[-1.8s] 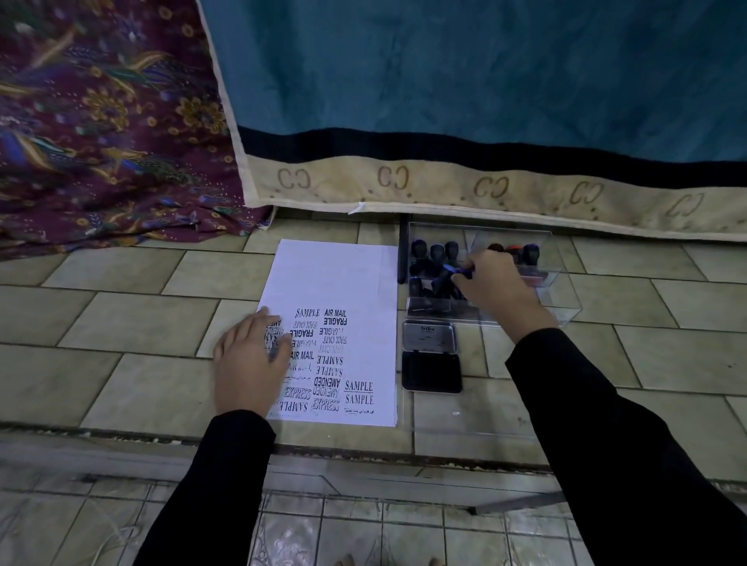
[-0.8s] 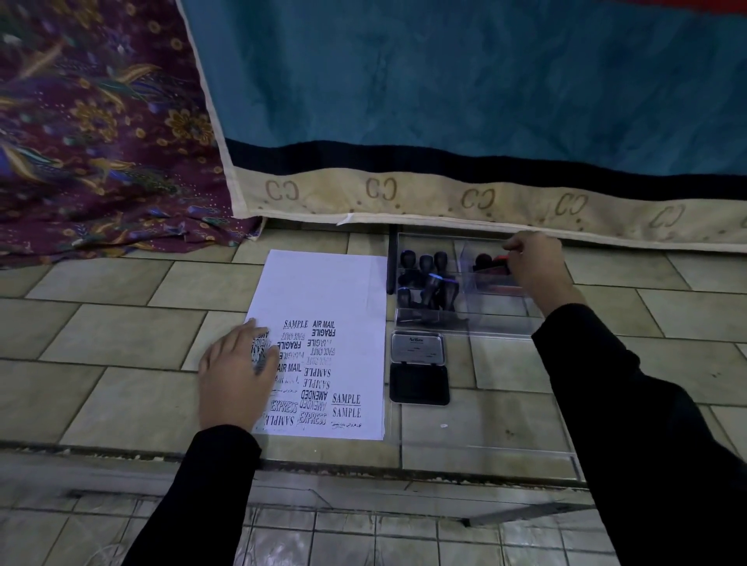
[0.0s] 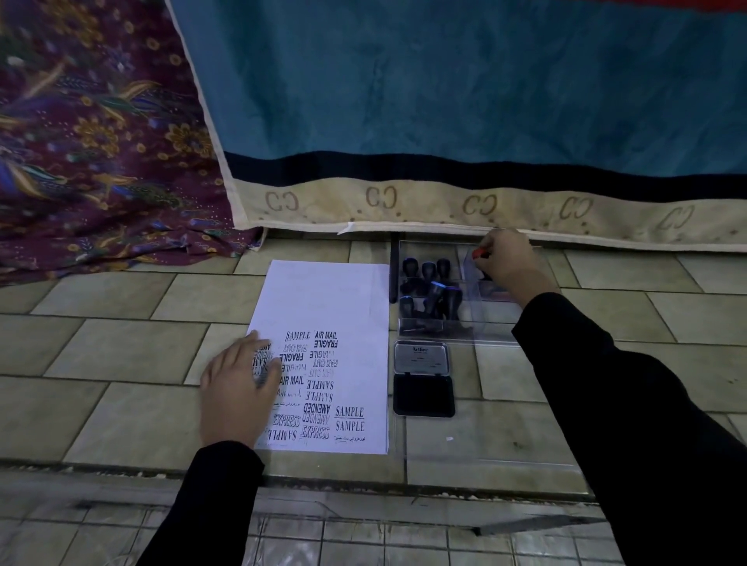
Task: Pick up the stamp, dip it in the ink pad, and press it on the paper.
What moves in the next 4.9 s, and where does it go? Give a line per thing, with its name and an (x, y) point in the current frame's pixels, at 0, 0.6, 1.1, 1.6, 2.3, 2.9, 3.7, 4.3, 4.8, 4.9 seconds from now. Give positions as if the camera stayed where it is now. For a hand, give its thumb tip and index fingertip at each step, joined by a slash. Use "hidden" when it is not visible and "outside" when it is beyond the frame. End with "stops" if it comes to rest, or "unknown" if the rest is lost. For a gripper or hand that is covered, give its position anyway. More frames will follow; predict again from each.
black stamp with round red top: (481, 259) (434, 354) (425, 385) (425, 380) (358, 379) (361, 376) (429, 383) (358, 357) stops
right hand: (479, 257)/(485, 249) (426, 360)/(428, 332) (416, 390)/(415, 363) (417, 384)/(416, 362) (351, 379)/(350, 354) (354, 377)/(355, 355) (421, 387)/(422, 367) (351, 357)/(352, 336) (351, 358)/(352, 340) (352, 363)/(353, 347)

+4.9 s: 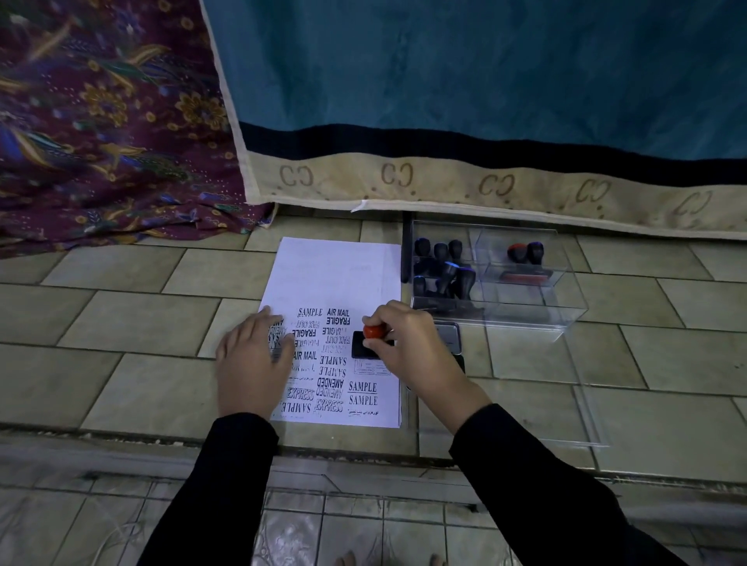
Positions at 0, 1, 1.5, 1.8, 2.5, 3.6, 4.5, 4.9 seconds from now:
black stamp with round red top: (373, 336) (546, 278) (521, 288) (519, 295) stops
stamp with orange-red top and orange base: (517, 254) (517, 254) (517, 254) (517, 254) (515, 250) (449, 340) (446, 353) (440, 359)
right hand: (366, 339)/(367, 324) (546, 270)/(548, 257) (515, 289)/(525, 286) (544, 250)/(544, 259) (516, 243)/(524, 239) (442, 344)/(440, 319) (433, 352)/(434, 332) (427, 362)/(428, 333)

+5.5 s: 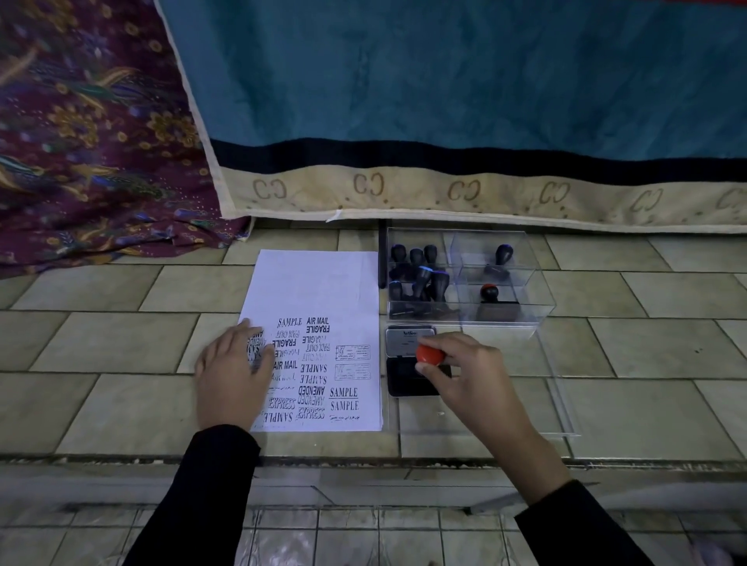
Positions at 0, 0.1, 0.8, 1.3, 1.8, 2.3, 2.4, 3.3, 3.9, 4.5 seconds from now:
stamp with orange-red top and orange base: (427, 359) (427, 361) (351, 323) (424, 328) (421, 362) (426, 365) (430, 359) (411, 361) (379, 322) (352, 309)
right hand: (416, 366)/(417, 337) (415, 366)/(416, 336) (341, 322)/(343, 299) (416, 331)/(416, 308) (409, 369)/(408, 344) (415, 371)/(413, 343) (419, 365)/(418, 336) (400, 366)/(398, 335) (375, 330)/(373, 299) (347, 309)/(342, 290)

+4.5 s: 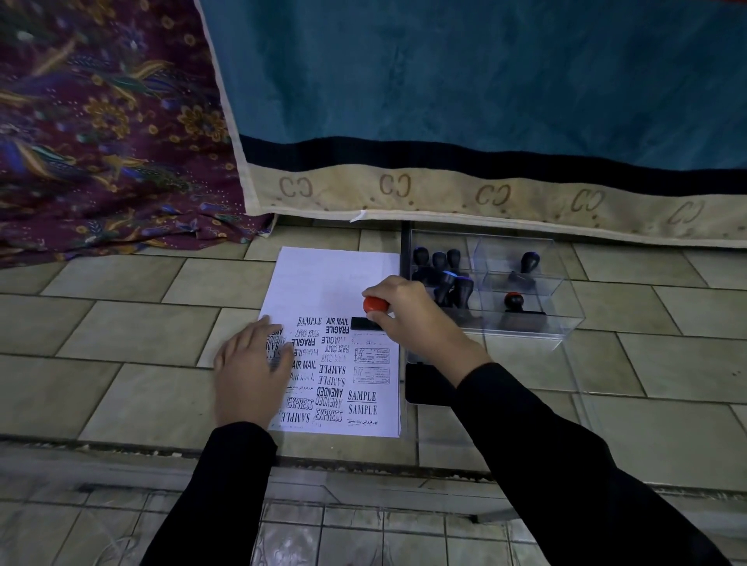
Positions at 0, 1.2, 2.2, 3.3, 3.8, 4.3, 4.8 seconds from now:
stamp with orange-red top and orange base: (373, 312) (375, 319) (541, 282) (542, 281) (547, 289) (543, 292) (537, 294)
right hand: (369, 312)/(364, 292) (368, 321)/(365, 296) (546, 268)/(540, 259) (546, 264)/(538, 259) (544, 274)/(543, 268) (540, 286)/(543, 279) (538, 249)/(539, 239)

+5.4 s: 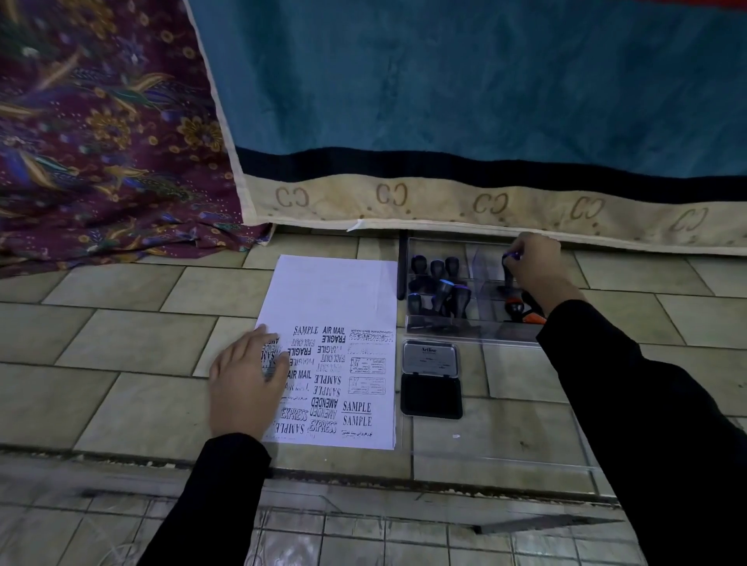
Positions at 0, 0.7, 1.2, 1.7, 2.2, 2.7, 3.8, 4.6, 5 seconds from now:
black stamp with purple top: (511, 266) (445, 363) (433, 385) (376, 311) (363, 312) (427, 311) (431, 380) (369, 303) (367, 302)
right hand: (509, 257)/(513, 256) (436, 370)/(434, 345) (427, 391)/(422, 368) (377, 312)/(373, 292) (364, 312)/(356, 296) (420, 314)/(428, 292) (420, 382)/(424, 366) (365, 304)/(367, 293) (366, 298)/(365, 294)

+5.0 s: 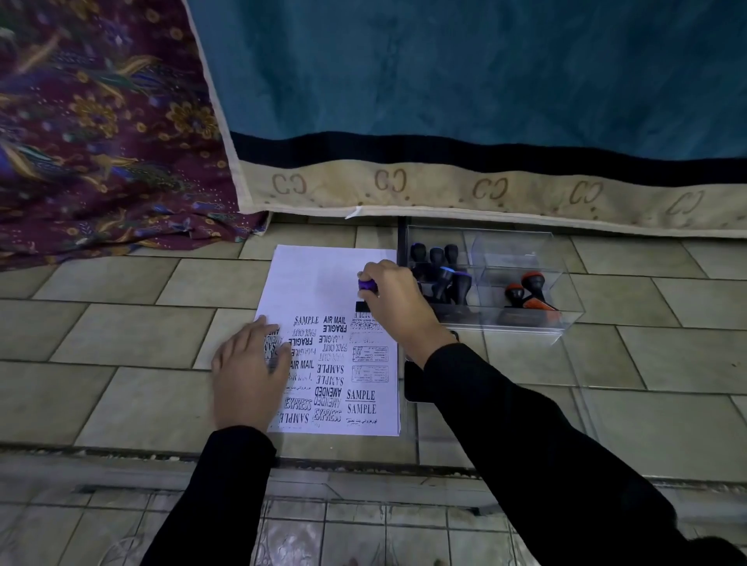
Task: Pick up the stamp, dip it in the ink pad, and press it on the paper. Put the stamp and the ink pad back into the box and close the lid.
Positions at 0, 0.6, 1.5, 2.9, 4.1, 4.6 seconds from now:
black stamp with purple top: (368, 291) (370, 299) (512, 270) (504, 289) stops
Artline ink pad with hinged lid: (418, 382) (418, 382) (418, 382) (418, 382) (436, 381) (437, 383)
left hand: (283, 347)/(276, 331) (284, 347)/(277, 331) (283, 348)/(277, 331) (289, 355)/(288, 331) (400, 344)/(419, 329) (429, 390)/(427, 356)
right hand: (367, 287)/(365, 282) (369, 302)/(367, 293) (507, 260)/(507, 258) (461, 334)/(458, 332) (464, 342)/(454, 332) (442, 405)/(440, 364)

